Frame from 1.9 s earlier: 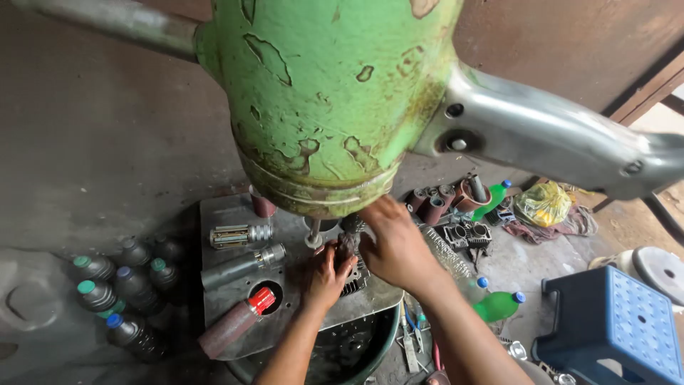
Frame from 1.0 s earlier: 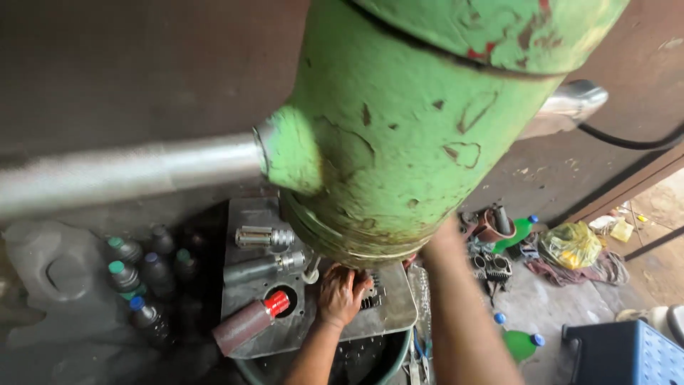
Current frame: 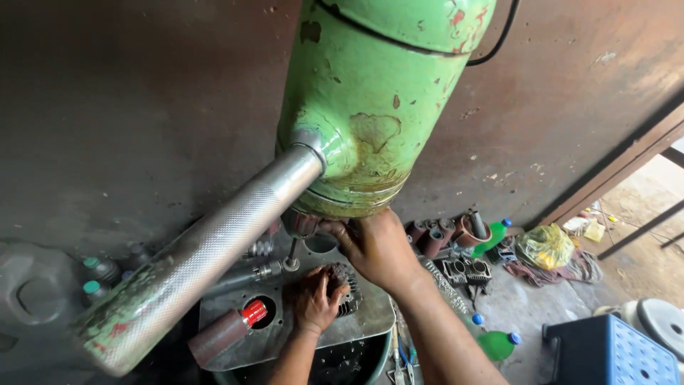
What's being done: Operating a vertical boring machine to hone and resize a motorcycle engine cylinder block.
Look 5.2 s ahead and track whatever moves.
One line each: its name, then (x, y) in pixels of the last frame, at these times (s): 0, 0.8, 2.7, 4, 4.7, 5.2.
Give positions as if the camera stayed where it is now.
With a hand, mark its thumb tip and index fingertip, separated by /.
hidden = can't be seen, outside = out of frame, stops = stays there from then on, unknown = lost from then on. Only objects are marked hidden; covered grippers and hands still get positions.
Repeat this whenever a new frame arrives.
green two-handled honing drill: (374, 96) (331, 114) (399, 150) stops
red-topped abrasive honing tool: (227, 333) (227, 333) (227, 333) (242, 317) (349, 312) (344, 326)
right hand: (332, 231)/(333, 218) (318, 237)/(320, 208) (352, 363)/(350, 342) (368, 292)/(371, 266) (345, 314)/(338, 308) (342, 304)/(341, 286)

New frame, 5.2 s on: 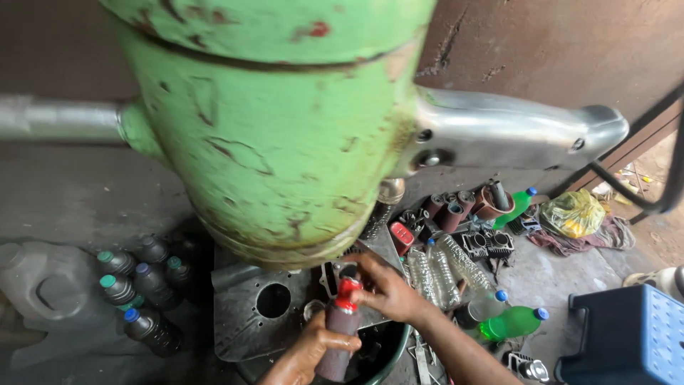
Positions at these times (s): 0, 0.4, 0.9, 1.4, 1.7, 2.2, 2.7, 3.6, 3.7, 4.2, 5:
red-topped abrasive honing tool: (341, 326) (341, 329) (336, 323) (342, 255) (336, 263) (358, 259) (353, 261) (344, 265) (343, 265) hidden hidden
left hand: (352, 339)/(350, 313) (358, 342)/(356, 315) (347, 342)/(357, 319) (359, 274)/(343, 248) (354, 278)/(342, 252) (358, 283)/(355, 248) (346, 273)/(344, 250) (360, 281)/(350, 246) (360, 279)/(350, 250) (359, 285)/(352, 263) (331, 247)/(324, 228)
right hand: (349, 289)/(348, 269) (341, 283)/(337, 272) (349, 323)/(336, 272) (366, 267)/(376, 215) (388, 255)/(400, 218) (389, 286)/(372, 247) (354, 261)/(349, 233) (339, 260)/(358, 242) (346, 261)/(353, 244) (344, 264)/(348, 247) (346, 263)/(346, 249)

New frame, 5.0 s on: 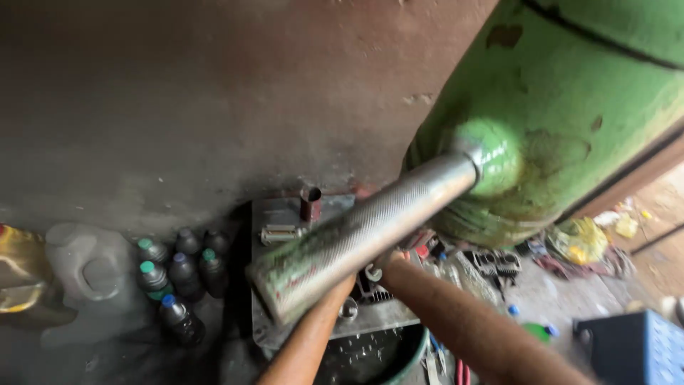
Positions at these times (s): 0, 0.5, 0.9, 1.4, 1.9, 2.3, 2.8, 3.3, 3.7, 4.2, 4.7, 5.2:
green two-handled honing drill: (545, 112) (570, 120) (464, 107) (436, 111) (404, 131) (419, 140) (417, 127) (430, 129) (434, 133) (426, 144) (423, 154) (424, 154)
red-topped abrasive honing tool: hidden hidden hidden (394, 282) (386, 273) (382, 267) (414, 274) (406, 280) (400, 281) (395, 279) (398, 279) (401, 282)
left hand: (358, 259)/(351, 241) (416, 247)/(386, 208) (425, 233)/(385, 197) (428, 246)/(419, 206) (400, 224)/(391, 202) (399, 226)/(388, 200) (348, 151)/(339, 127) (353, 173)/(341, 153) (350, 175)/(339, 161) (338, 180)/(332, 173) (340, 188)/(335, 182) (349, 194)/(334, 175)
right hand: (368, 276)/(367, 263) (371, 280)/(364, 265) (390, 281)/(382, 270) (534, 223)/(567, 118) (492, 199)/(529, 139) (499, 204)/(525, 128) (507, 196)/(530, 109) (524, 159)/(526, 123) (515, 166)/(523, 131) (511, 170)/(514, 138) (509, 175)/(516, 153) (529, 176)/(519, 151)

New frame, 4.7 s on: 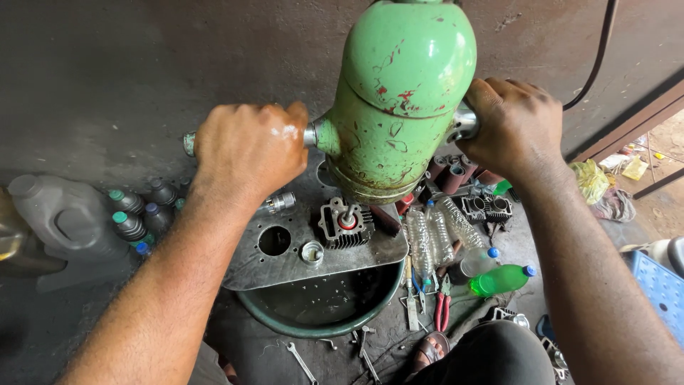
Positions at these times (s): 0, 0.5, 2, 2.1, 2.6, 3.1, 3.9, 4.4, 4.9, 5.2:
green two-handled honing drill: (398, 105) (399, 104) (393, 117) (393, 121) (407, 99) (405, 92) (408, 127) (410, 93) (392, 105) (383, 135)
red-topped abrasive honing tool: (347, 221) (348, 223) (347, 226) (347, 226) (345, 226) (349, 229) (350, 226) (351, 227) (353, 235) (355, 237)
left hand: (289, 134)/(284, 129) (298, 140)/(282, 122) (272, 133)/(273, 137) (277, 140)/(275, 143) (289, 141)/(274, 132) (278, 121)/(268, 102) (290, 150)/(288, 161) (290, 132)/(277, 119) (273, 132)/(267, 126) (269, 152)/(268, 157)
right hand: (465, 119)/(470, 95) (481, 119)/(470, 92) (477, 133)/(474, 114) (474, 141)/(473, 120) (467, 110)/(474, 86) (496, 97)/(495, 82) (475, 137)/(473, 115) (490, 108)/(491, 90) (486, 127)/(480, 108) (468, 165)/(470, 125)

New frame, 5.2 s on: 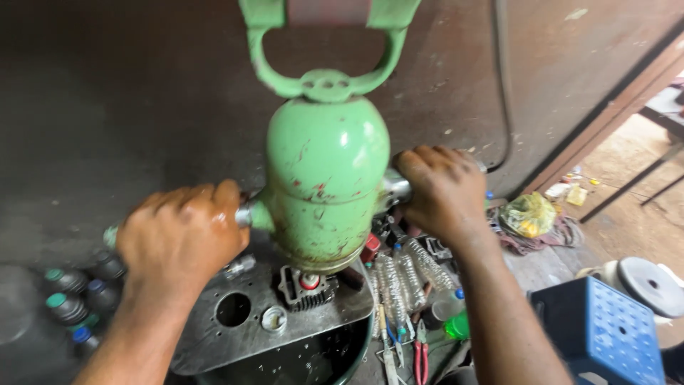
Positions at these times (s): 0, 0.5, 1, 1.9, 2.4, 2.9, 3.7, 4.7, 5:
green two-handled honing drill: (326, 184) (342, 170) (340, 161) (354, 185) (363, 138) (355, 139) (337, 138) (348, 135) (353, 134)
red-topped abrasive honing tool: (310, 281) (312, 285) (308, 284) (306, 276) (297, 261) stops
left hand: (219, 211)/(218, 216) (242, 208)/(234, 203) (241, 198)/(232, 184) (245, 212)/(245, 221) (218, 172)/(215, 187) (224, 170)/(218, 174) (229, 172)/(220, 163) (232, 173)/(235, 177) (237, 170)/(236, 175)
right hand: (407, 201)/(402, 167) (417, 178)/(409, 154) (424, 177)/(415, 157) (417, 183)/(412, 163) (374, 217)/(388, 197) (374, 221)/(366, 203) (390, 245)/(372, 229) (376, 191)/(369, 183) (364, 210)/(360, 199)

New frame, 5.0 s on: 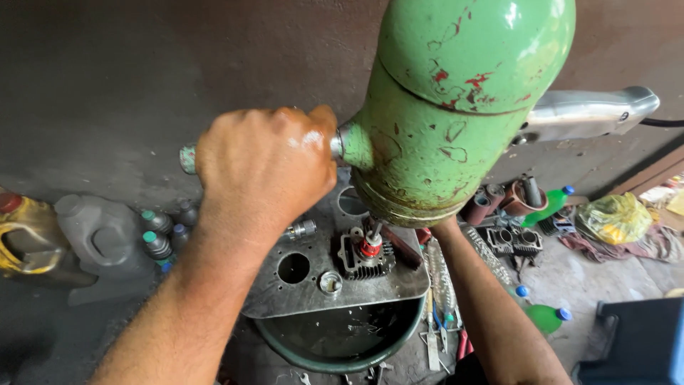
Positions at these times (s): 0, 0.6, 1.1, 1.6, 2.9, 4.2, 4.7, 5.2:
green two-handled honing drill: (454, 105) (445, 102) (465, 100) (464, 105) (422, 118) (433, 149) (422, 117) (422, 109)
red-topped abrasive honing tool: (370, 247) hidden hidden hidden (376, 266) (370, 262) (380, 256) (377, 254)
left hand: (308, 138)/(307, 144) (304, 143)/(300, 141) (326, 151)/(315, 148) (318, 142)/(314, 144) (300, 161)/(293, 158) (308, 169)/(306, 188) (308, 157)/(296, 153) (295, 159)/(285, 148)
right hand: (423, 197)/(420, 184) (367, 274)/(358, 257) (398, 246)/(386, 237) (392, 260)/(396, 256) (510, 133)/(516, 99) (523, 161)/(515, 133) (514, 134)/(515, 105) (508, 120)/(523, 91)

